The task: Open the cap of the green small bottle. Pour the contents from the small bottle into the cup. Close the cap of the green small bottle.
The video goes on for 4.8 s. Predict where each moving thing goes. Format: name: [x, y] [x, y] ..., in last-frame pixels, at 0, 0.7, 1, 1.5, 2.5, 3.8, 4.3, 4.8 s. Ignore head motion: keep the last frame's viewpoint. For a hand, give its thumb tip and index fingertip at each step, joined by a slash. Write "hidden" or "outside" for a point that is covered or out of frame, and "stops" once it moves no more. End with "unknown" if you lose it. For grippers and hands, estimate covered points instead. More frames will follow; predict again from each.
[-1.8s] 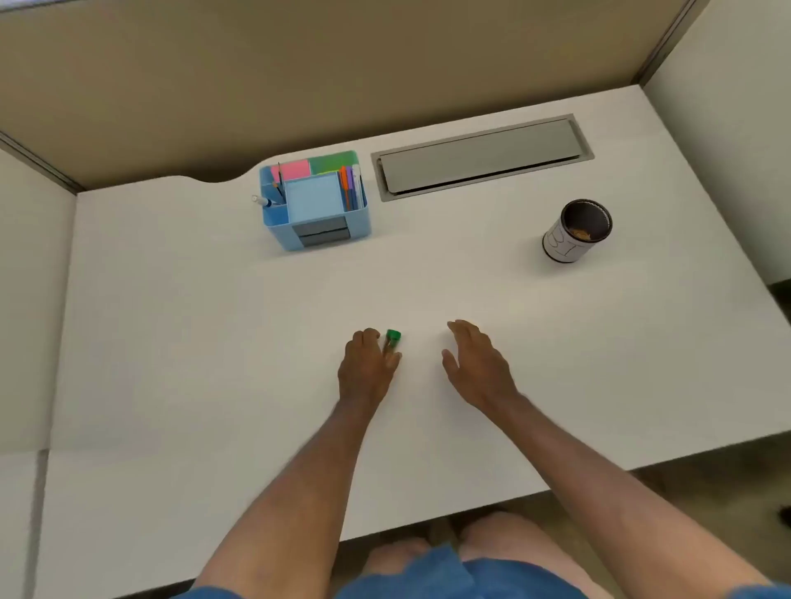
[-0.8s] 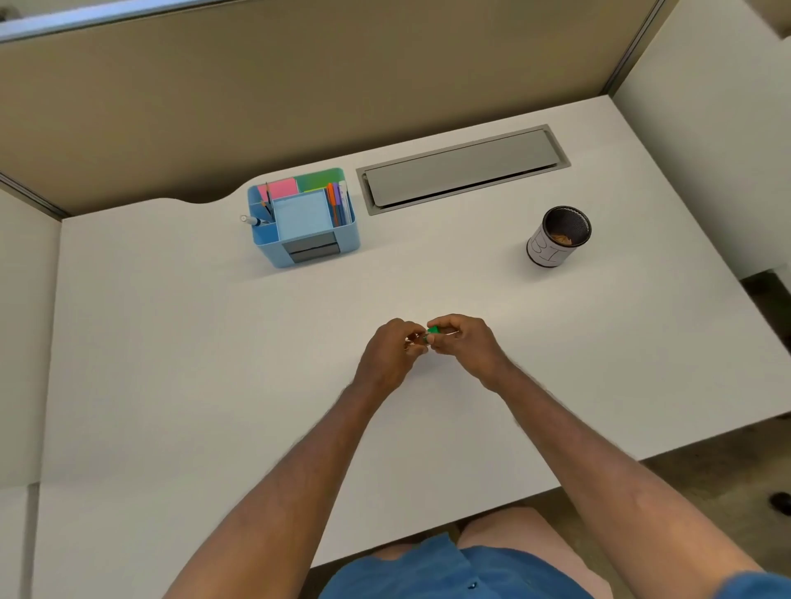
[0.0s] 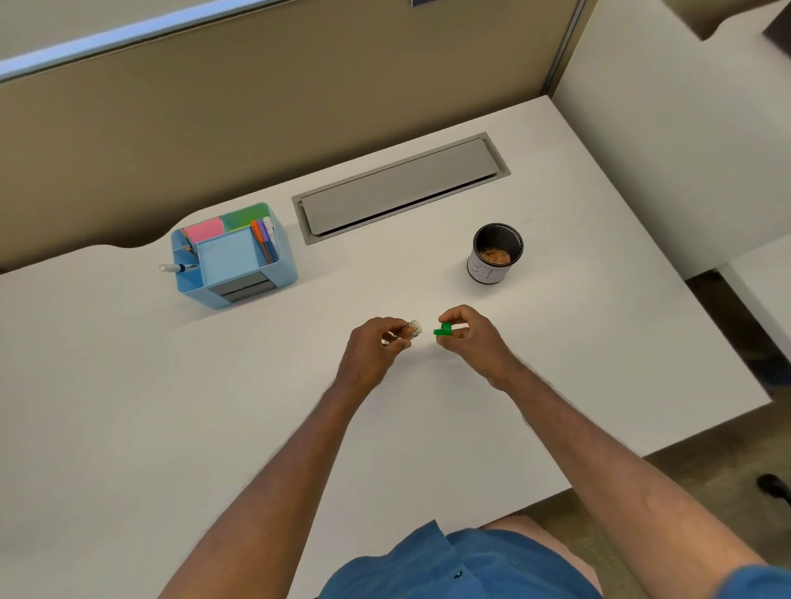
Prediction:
small clear bottle: [402, 332] [431, 317] [449, 310] [481, 297] [523, 247] [528, 252] [525, 310] [481, 331]
green bottle cap: [444, 329] [457, 357] [456, 359] [456, 359] [456, 359] [456, 359] [459, 358] [436, 321]
left hand: [406, 344]/[410, 330] [436, 326]/[437, 311] [447, 321]/[445, 305] [481, 301]/[478, 288] [506, 266]/[488, 225] [487, 307]/[473, 286] [457, 367]/[461, 354] [438, 328]/[437, 316]
right hand: [439, 339]/[441, 324] [454, 368]/[453, 352] [465, 315]/[469, 304] [486, 295]/[487, 287] [528, 253]/[525, 237] [526, 259]/[530, 247] [519, 317]/[520, 300] [478, 338]/[474, 318]

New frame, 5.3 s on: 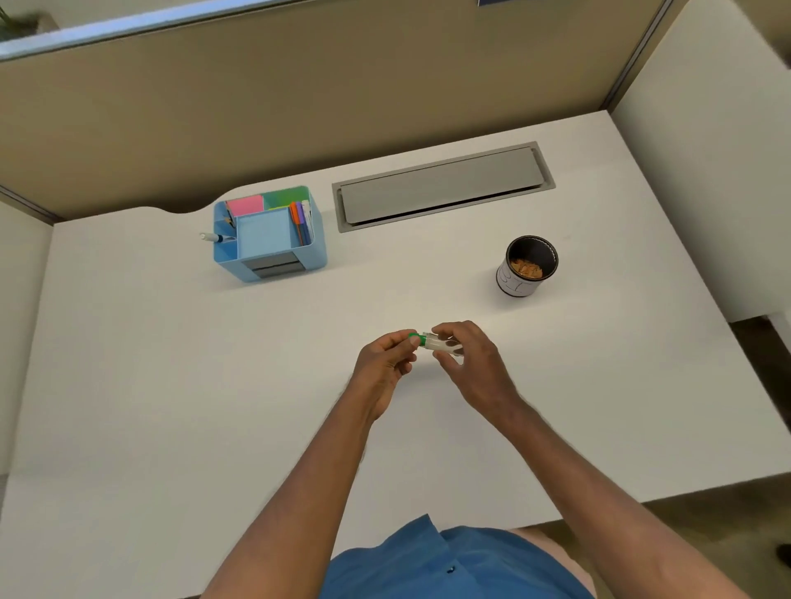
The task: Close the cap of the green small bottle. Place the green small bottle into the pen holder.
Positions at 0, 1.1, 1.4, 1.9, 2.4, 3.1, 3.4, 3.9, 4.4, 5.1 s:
small clear bottle: [441, 345] [421, 361] [409, 361] [359, 358] [323, 368] [285, 357] [266, 335] [234, 269] [208, 239] hidden
green bottle cap: [418, 338] [396, 356] [383, 359] [331, 355] [297, 360] [272, 345] [252, 323] [236, 253] [216, 228] [226, 257]
left hand: [416, 344]/[418, 338] [399, 366]/[396, 350] [385, 370]/[381, 354] [334, 365]/[334, 348] [301, 371]/[303, 351] [274, 352]/[276, 343] [255, 326]/[258, 320] [201, 270]/[205, 270] [215, 259]/[217, 258] [216, 260]/[217, 258]
right hand: [439, 356]/[435, 334] [412, 366]/[413, 353] [398, 366]/[396, 354] [357, 370]/[348, 347] [319, 373]/[316, 358] [285, 365]/[287, 354] [261, 346]/[260, 317] [233, 270]/[236, 242] [216, 240]/[216, 225] [234, 256]/[234, 247]

